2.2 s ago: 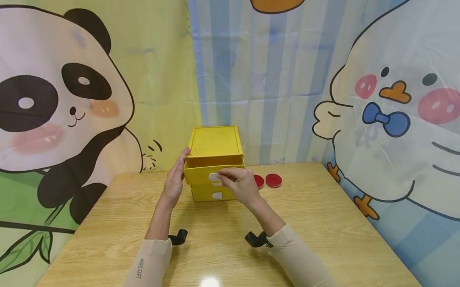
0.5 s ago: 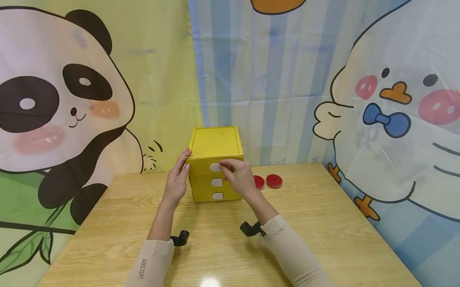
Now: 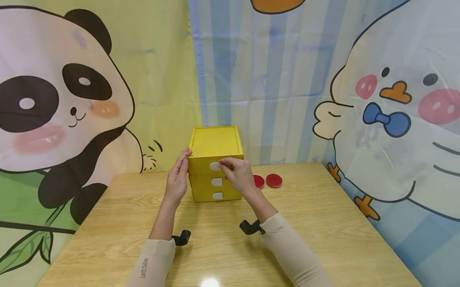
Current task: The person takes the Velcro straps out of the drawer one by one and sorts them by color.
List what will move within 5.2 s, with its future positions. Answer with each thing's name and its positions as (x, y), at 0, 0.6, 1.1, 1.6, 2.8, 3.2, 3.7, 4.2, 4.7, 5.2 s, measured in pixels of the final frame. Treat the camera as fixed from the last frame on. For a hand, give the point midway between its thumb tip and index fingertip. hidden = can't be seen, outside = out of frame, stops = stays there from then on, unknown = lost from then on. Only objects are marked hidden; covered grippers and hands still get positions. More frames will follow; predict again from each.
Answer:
yellow drawer with white handle: (216, 182) (216, 182) (216, 181) (217, 181) (216, 185) (216, 187) (215, 191) (215, 194) (216, 197) (216, 198)
right hand: (216, 165) (217, 175) (215, 182) (216, 182) (216, 188) (216, 190) (217, 194) (216, 197) (217, 203) (218, 207)

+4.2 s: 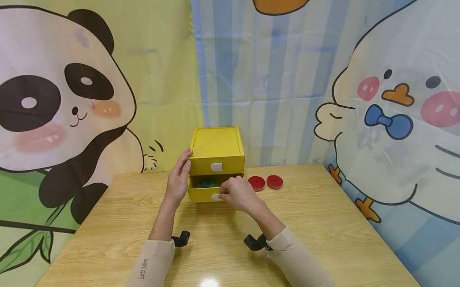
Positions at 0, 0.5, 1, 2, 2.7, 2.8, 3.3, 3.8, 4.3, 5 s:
small green Velcro roll: (208, 183) (208, 183) (208, 183) (208, 183) (208, 183) (208, 183) (209, 196) (209, 194) (208, 193) (217, 191)
right hand: (217, 198) (218, 204) (219, 208) (221, 214) (207, 189) (207, 189) (204, 200) (204, 201) (205, 197) (214, 196)

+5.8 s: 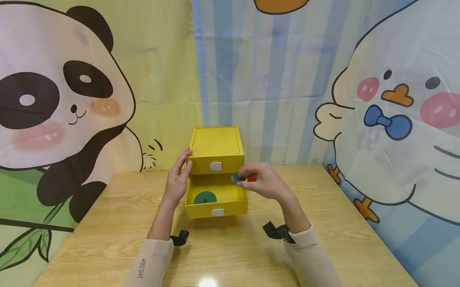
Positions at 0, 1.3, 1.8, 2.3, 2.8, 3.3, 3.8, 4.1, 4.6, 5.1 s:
small green Velcro roll: (237, 178) (258, 191) stops
right hand: (236, 183) (257, 196) (256, 196) (255, 198) (255, 196) (253, 178) (248, 170) (244, 170) (228, 183) (218, 193)

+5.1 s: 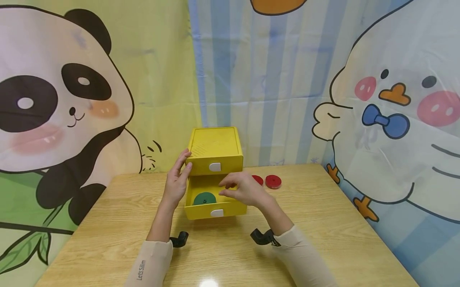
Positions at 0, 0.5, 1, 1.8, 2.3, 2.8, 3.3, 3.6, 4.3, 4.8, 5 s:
large green Velcro roll: (205, 199) (205, 199) (204, 199) (206, 198) (209, 196) (209, 194) (215, 191) (219, 189) (231, 183) (242, 178) (246, 177)
right hand: (217, 193) (209, 197) (205, 201) (206, 203) (209, 202) (207, 200) (214, 198) (218, 197) (229, 190) (242, 185) (245, 184)

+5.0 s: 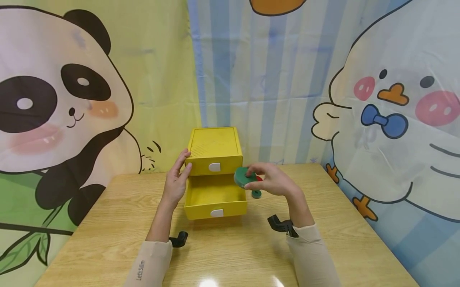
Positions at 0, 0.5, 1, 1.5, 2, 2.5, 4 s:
large green Velcro roll: (245, 177) (253, 174) (263, 178) (273, 187) (276, 195) stops
right hand: (245, 184) (252, 179) (260, 183) (271, 192) (275, 199) (274, 199) (251, 180)

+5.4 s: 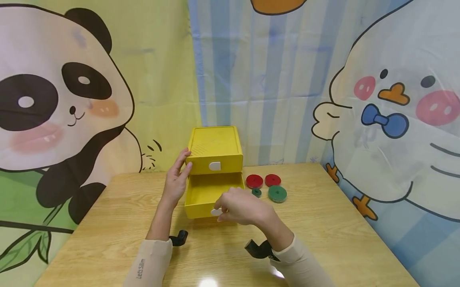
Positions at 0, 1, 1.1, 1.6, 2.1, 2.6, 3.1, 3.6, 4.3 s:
yellow drawer with white handle: (216, 201) (215, 200) (215, 200) (215, 196) (215, 192) (216, 187) (216, 184) stops
right hand: (215, 219) (218, 214) (218, 213) (216, 202) (215, 194) (216, 186) (216, 183) (215, 182) (216, 196)

